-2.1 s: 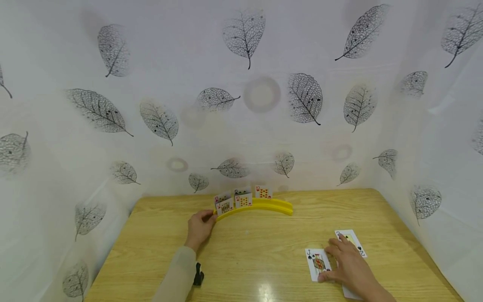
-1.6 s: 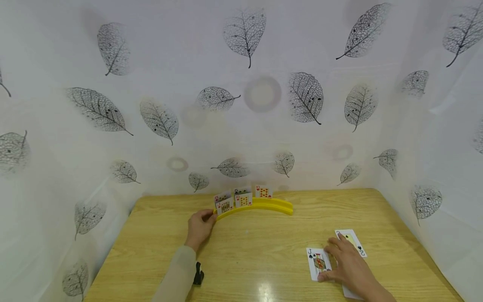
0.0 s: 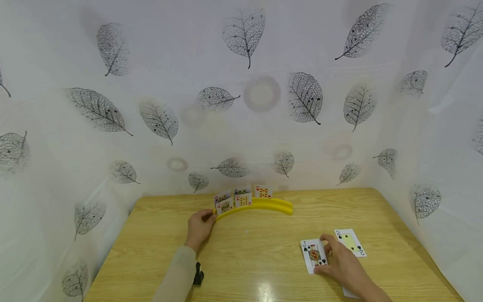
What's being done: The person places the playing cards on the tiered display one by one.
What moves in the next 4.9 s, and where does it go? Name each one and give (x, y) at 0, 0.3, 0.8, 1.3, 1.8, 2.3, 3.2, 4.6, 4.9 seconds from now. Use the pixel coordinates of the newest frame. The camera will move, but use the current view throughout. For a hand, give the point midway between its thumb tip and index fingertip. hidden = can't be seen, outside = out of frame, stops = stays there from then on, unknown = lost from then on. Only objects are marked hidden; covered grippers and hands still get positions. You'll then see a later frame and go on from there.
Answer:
jack of spades playing card: (315, 256) (315, 256) (308, 248) (300, 235) (293, 223) (289, 214) (274, 201) (264, 199) (264, 199)
right hand: (316, 255) (318, 252) (313, 242) (305, 235) (300, 223) (295, 214) (280, 202) (270, 200) (269, 199)

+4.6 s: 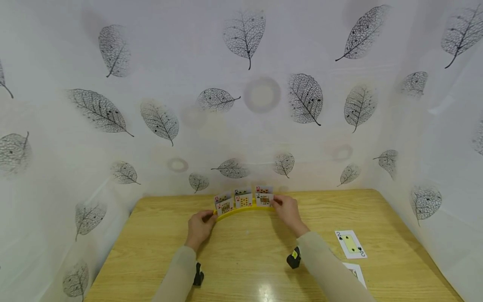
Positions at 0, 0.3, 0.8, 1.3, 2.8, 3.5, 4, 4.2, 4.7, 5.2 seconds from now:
right hand: (270, 201) (269, 200) (269, 202) (269, 202) (275, 205) (302, 209) (322, 214) (329, 217) (342, 223) (346, 230)

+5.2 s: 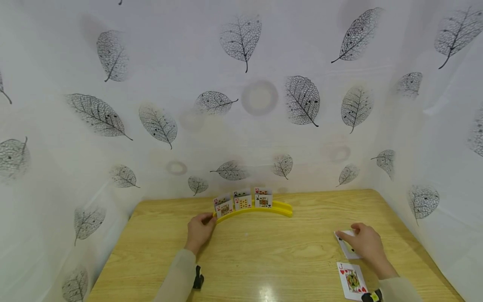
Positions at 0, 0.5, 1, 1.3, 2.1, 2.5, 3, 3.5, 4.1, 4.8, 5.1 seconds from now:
two of spades playing card: (349, 245) (349, 245) (347, 244) (346, 243) (345, 242) (345, 240) (342, 240) (326, 230) (313, 217) (298, 204) (295, 199)
right hand: (345, 230) (346, 237) (345, 238) (343, 238) (343, 237) (342, 235) (342, 231) (330, 224) (319, 214) (306, 200) (303, 196)

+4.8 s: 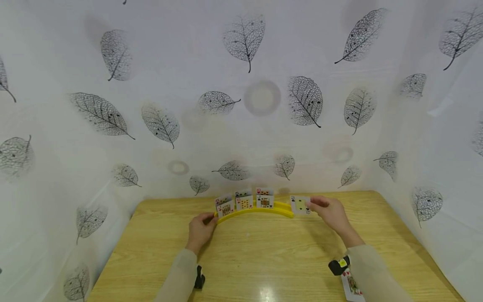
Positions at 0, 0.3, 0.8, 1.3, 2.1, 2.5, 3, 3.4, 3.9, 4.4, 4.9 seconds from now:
two of spades playing card: (300, 205) (297, 200) (291, 196) (288, 196) stops
right hand: (308, 201) (304, 197) (300, 193) (295, 193) (293, 196) (293, 196) (293, 197) (292, 198) (307, 205) (332, 225) (349, 248)

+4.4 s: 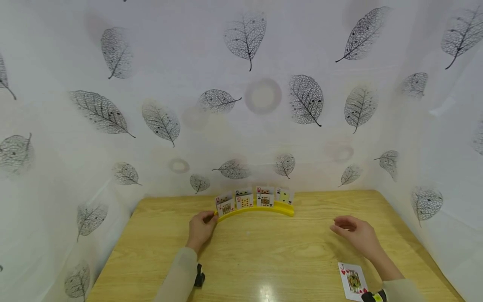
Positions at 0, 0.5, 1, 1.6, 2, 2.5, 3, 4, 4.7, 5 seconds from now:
jack of hearts playing card: (354, 282) (354, 282) (354, 282) (354, 282) (354, 281) (354, 281) (354, 281) (356, 281) (348, 271) (340, 263)
right hand: (332, 224) (349, 247) (353, 262) (352, 272) (352, 272) (353, 271) (352, 272) (353, 273) (347, 259) (342, 253)

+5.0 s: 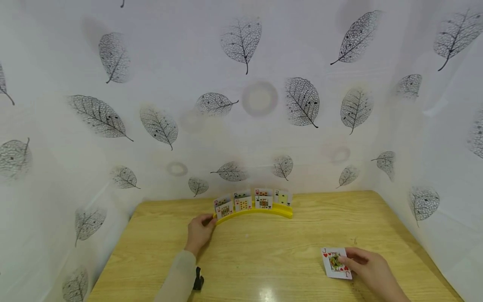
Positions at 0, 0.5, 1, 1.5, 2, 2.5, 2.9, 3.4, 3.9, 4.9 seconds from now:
jack of hearts playing card: (337, 263) (319, 244) (305, 224) (297, 214) (291, 208) (287, 205) (285, 205) stops
right hand: (340, 254) (324, 241) (312, 223) (304, 213) (298, 207) (294, 204) (292, 204) (290, 204) stops

